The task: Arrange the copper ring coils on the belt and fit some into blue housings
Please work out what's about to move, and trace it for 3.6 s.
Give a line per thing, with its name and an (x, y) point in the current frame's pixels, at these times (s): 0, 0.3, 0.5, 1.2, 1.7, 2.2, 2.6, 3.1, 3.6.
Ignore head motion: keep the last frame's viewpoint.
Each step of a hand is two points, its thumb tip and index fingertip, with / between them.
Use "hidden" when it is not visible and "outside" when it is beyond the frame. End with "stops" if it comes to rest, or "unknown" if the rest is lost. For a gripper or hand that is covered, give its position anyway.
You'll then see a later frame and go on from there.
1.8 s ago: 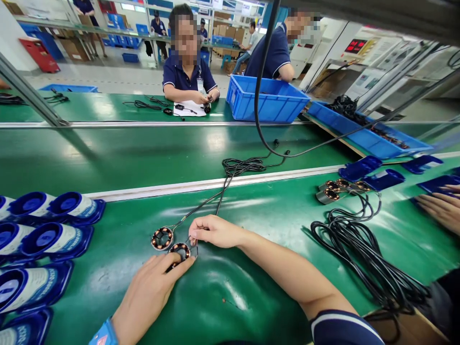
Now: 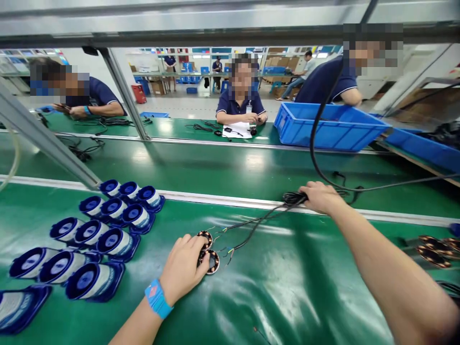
copper ring coil with cable: (204, 241) (209, 237) (209, 237) (209, 237) (209, 237) (209, 237) (209, 237) (213, 260) (222, 260)
copper ring coil with cable: (209, 262) (208, 260) (208, 260) (224, 288) (217, 333) (224, 330) (226, 324) stops
blue housing: (95, 282) (95, 282) (119, 289) (191, 311) (211, 337) (221, 334) (226, 328) stops
blue housing: (66, 265) (66, 265) (94, 266) (196, 267) (201, 267) (201, 267) (201, 267) (208, 269) (218, 266)
right hand: (309, 200)/(300, 195) (334, 248)/(322, 229) (283, 268)/(275, 254) (232, 321)/(223, 301) outside/(214, 340) outside/(221, 304) (213, 259)/(210, 236) (217, 277)/(214, 264) (226, 285)/(224, 241)

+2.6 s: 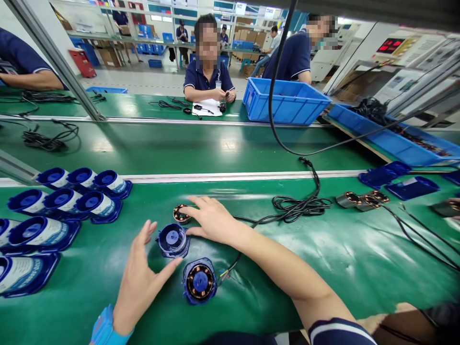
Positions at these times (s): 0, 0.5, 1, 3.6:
copper ring coil with cable: (182, 214) (184, 231) (194, 229) (208, 169)
copper ring coil with cable: (200, 281) (200, 281) (200, 281) (199, 197)
blue housing: (200, 284) (200, 284) (200, 284) (200, 203)
blue housing: (173, 241) (181, 241) (191, 236) (207, 175)
left hand: (177, 256)/(147, 223) (191, 244)/(167, 211) (204, 240)/(183, 205) (186, 188)/(192, 167)
right hand: (187, 232)/(182, 212) (188, 244)/(185, 234) (198, 250)/(194, 213) (330, 228)/(334, 221)

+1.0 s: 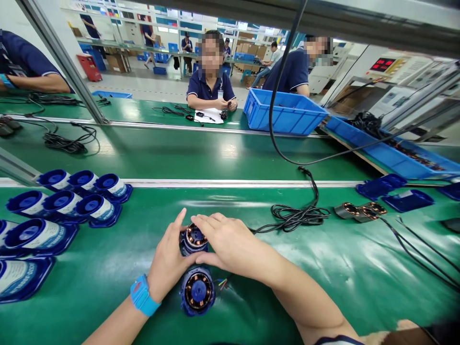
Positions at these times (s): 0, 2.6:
copper ring coil with cable: (194, 237) (209, 176)
copper ring coil with cable: (198, 290) (199, 204)
blue housing: (198, 293) (200, 210)
blue housing: (191, 243) (208, 181)
left hand: (203, 248)/(184, 211) (187, 194)/(194, 173)
right hand: (198, 258)/(195, 220) (330, 239)/(334, 232)

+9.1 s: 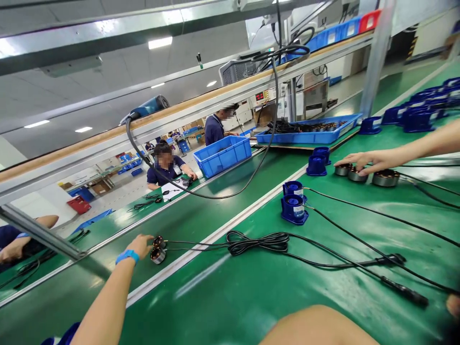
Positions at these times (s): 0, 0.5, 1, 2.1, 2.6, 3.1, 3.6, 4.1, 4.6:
copper ring coil with cable: (158, 243) (164, 240) (145, 343) (191, 327) (205, 302) (205, 301) (207, 301) (209, 301) (207, 308)
copper ring coil with cable: (158, 255) (166, 250) outside outside (218, 341) (222, 333) (212, 338) (215, 340) (216, 343)
left hand: (156, 243)/(154, 238) (164, 246)/(163, 241) outside/(142, 344) outside/(201, 334) (213, 334)/(216, 324) (220, 327)/(222, 332) (198, 331)/(199, 321) (209, 322)/(214, 305) (204, 322)/(205, 310)

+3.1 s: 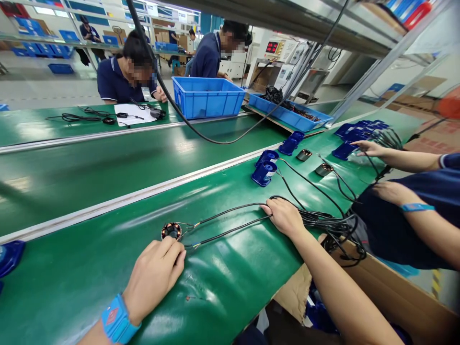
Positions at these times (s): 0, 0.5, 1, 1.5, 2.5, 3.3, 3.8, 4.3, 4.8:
copper ring coil with cable: (177, 253) (171, 258) (171, 258) (169, 259) stops
left hand: (183, 251)/(182, 254) (160, 254)/(163, 247) (170, 248)/(177, 235) (164, 247)/(165, 238) (134, 220)/(126, 231) (137, 221)/(132, 233) (48, 210)/(46, 222) unknown
right hand: (262, 205)/(269, 210) (258, 213)/(265, 206) (210, 235)/(205, 214) (208, 223)/(213, 224) (201, 201)/(199, 189) stops

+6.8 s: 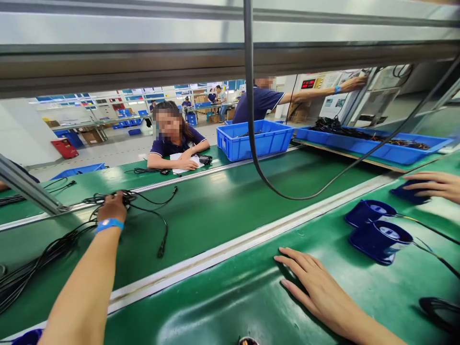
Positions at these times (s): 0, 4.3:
left hand: (126, 198)/(118, 192) (239, 322)/(235, 319)

